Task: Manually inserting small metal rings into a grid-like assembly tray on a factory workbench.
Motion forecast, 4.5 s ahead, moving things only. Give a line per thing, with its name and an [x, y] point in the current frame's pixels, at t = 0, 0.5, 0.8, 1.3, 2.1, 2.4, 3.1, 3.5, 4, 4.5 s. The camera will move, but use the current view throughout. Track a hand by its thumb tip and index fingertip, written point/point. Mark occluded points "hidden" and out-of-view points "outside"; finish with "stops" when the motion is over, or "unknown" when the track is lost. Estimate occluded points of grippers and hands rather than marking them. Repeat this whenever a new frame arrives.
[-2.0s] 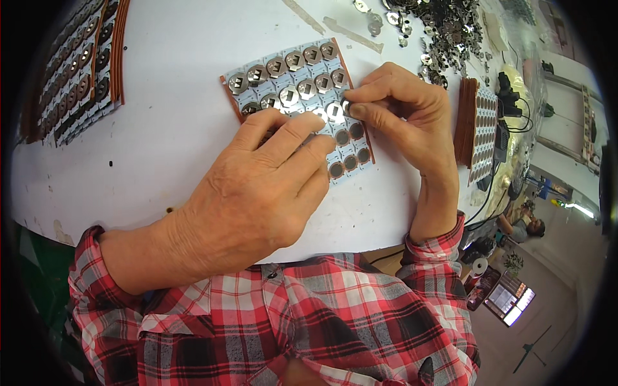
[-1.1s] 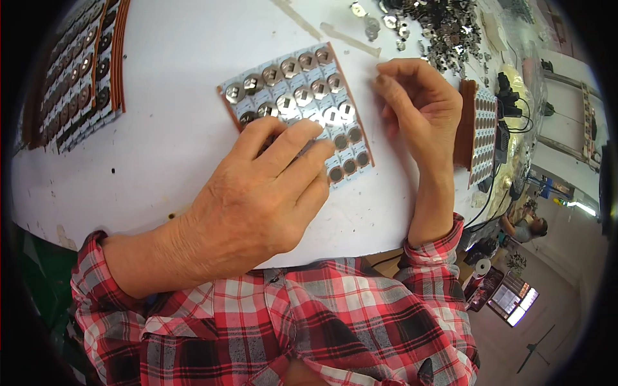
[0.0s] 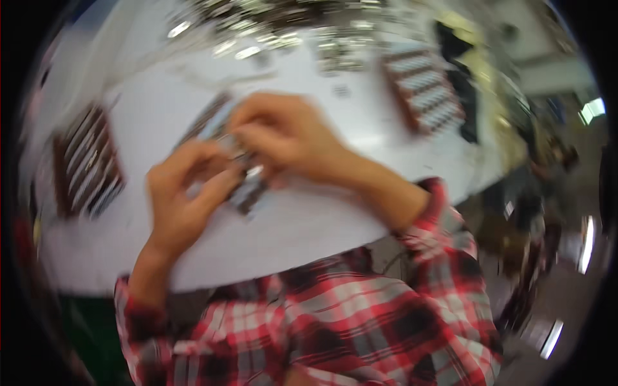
small round metal clip: [232, 145] [222, 157] [223, 185] [233, 196] [223, 197] stops
small round metal clip: hidden hidden hidden hidden hidden [338, 88] [256, 177] [248, 181] [248, 182] [245, 186]
left hand: [229, 171]/[227, 162] [225, 164]/[227, 160] [202, 175]/[202, 143] [206, 180]/[203, 151] [202, 201]/[206, 150] [210, 194]/[210, 142] [209, 192]/[201, 153] [207, 190]/[198, 156] [207, 187]/[197, 153] [209, 187]/[201, 157]
right hand: [239, 133]/[234, 138] [242, 145]/[234, 133] [239, 172]/[235, 162] [256, 189]/[248, 183] [278, 143]/[263, 133] [347, 90]/[334, 80] [267, 170]/[245, 161] [261, 171]/[236, 169] [258, 173]/[241, 161] [261, 171]/[237, 171]

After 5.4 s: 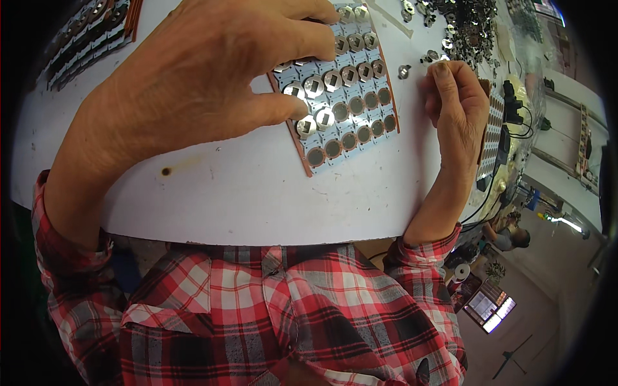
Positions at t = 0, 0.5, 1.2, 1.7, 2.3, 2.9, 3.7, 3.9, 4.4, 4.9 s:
light blue grid circuit panel: [334, 83] [329, 85] [308, 86] [327, 83] [345, 82] [354, 84] [332, 78] stops
small round metal clip: [404, 71] [408, 64] [344, 113] [349, 112] [343, 112] stops
small round metal clip: hidden hidden hidden hidden [425, 64] [429, 62] [390, 95] [367, 100] [365, 109] [360, 107]
left hand: [297, 105]/[324, 53] [297, 108]/[322, 52] [310, 103]/[333, 43] [318, 112]/[359, 68] [274, 94]/[335, 64] [312, 92]/[341, 32] [305, 105]/[339, 48] [305, 106]/[339, 43] [317, 92]/[364, 39] [314, 102]/[343, 83]
right hand: [438, 62]/[430, 69] [412, 73]/[409, 59] [355, 114]/[356, 100] [356, 116]/[354, 105] [432, 62]/[432, 52] [435, 65]/[435, 56] [403, 92]/[401, 73] [372, 101]/[366, 89] [378, 108]/[370, 99] [368, 109]/[368, 98]

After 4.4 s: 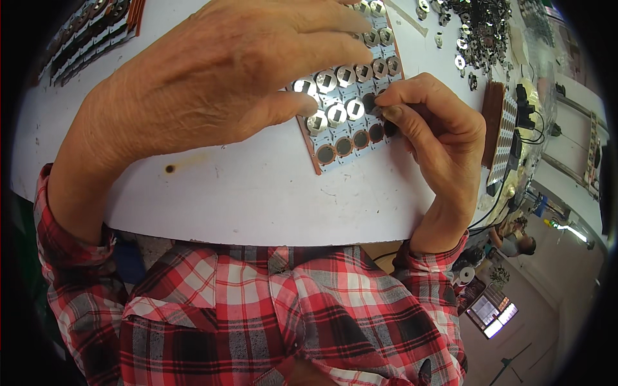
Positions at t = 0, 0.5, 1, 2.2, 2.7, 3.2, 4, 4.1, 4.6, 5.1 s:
light blue grid circuit panel: [346, 81] [349, 81] [362, 90] [399, 90] [440, 101] [440, 101] [362, 78] [361, 75] [354, 79] [369, 68]
small round metal clip: hidden hidden hidden [422, 74] [426, 106] [429, 118] [413, 99] [400, 101] [388, 99] [396, 90]
left hand: [329, 90]/[379, 36] [325, 101]/[356, 81] [293, 90]/[354, 87] [323, 83]/[365, 61] [351, 93]/[379, 81] [351, 103]/[357, 101] [313, 89]/[350, 68] [315, 87]/[352, 63] [331, 107]/[355, 68] [332, 99]/[356, 59]
right hand: [391, 109]/[384, 98] [381, 109]/[381, 97] [398, 95]/[393, 84] [393, 75]/[389, 42] [374, 97]/[386, 54] [377, 101]/[370, 81] [396, 87]/[392, 76] [385, 94]/[384, 83] [380, 95]/[379, 86] [429, 64]/[429, 56]

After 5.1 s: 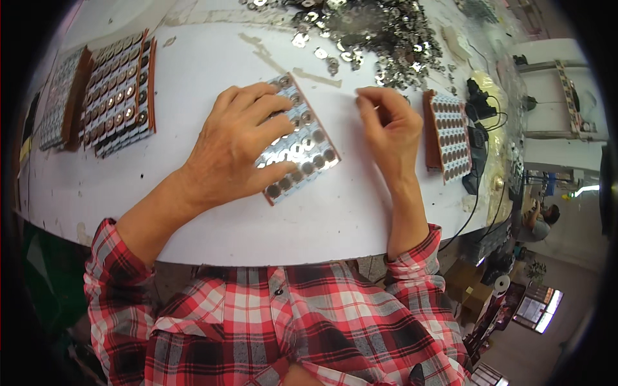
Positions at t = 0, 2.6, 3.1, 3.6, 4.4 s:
small round metal clip: hidden [336, 112] [345, 104] [340, 112] [314, 138]
right hand: [354, 109]/[353, 102] [337, 113]/[338, 98] [341, 114]/[348, 93] [341, 115]/[338, 101] [320, 137]/[318, 131]

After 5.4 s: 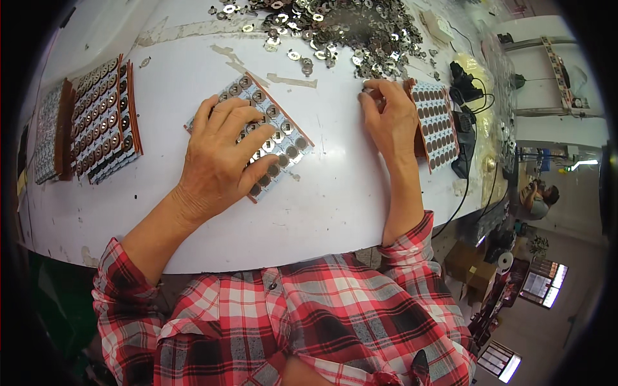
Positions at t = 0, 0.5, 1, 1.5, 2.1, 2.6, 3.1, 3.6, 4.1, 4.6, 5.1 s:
small round metal clip: [365, 92] [351, 99] [344, 123] [338, 124] [259, 180] [259, 180] [258, 185] [253, 185] stops
small round metal clip: hidden hidden hidden hidden hidden hidden hidden hidden [348, 82] [324, 117] [289, 147]
left hand: [267, 159]/[269, 132] [263, 158]/[264, 128] [256, 153]/[256, 122] [251, 147]/[251, 122] [237, 161]/[253, 121] [240, 167]/[249, 124] [241, 170]/[248, 123] [240, 169]/[256, 123] [228, 170]/[250, 125] [232, 169]/[253, 126] [237, 168]/[257, 119]
right hand: [372, 93]/[370, 83] [361, 98]/[361, 95] [351, 116]/[348, 108] [341, 123]/[347, 124] [270, 174]/[265, 165] [275, 181]/[272, 175] [276, 182]/[267, 174] [271, 181]/[262, 175] [354, 83]/[351, 75] [326, 123]/[322, 101] [295, 145]/[288, 135]

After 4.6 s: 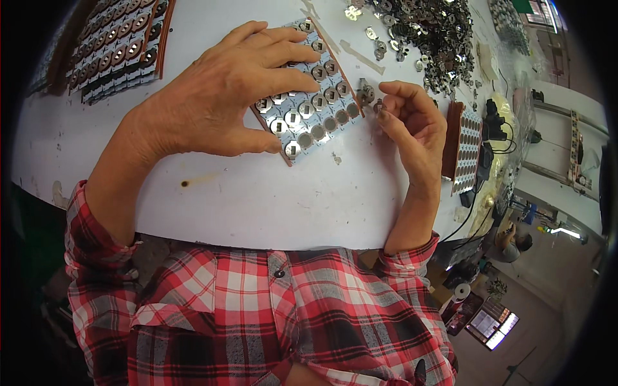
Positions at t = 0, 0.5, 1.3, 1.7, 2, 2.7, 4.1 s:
small round metal clip: [380, 106] [343, 124] [315, 146] [310, 144] [308, 144] [312, 145] [315, 141]
left hand: [262, 127]/[309, 87] [271, 128]/[319, 82] [277, 130]/[313, 75] [277, 117]/[316, 80] [280, 127]/[314, 81] stops
right hand: [380, 113]/[383, 89] [351, 125]/[346, 111] [325, 144]/[318, 136] [320, 140]/[316, 139] [321, 138]/[318, 135] [318, 146]/[318, 140] [322, 144]/[322, 134]

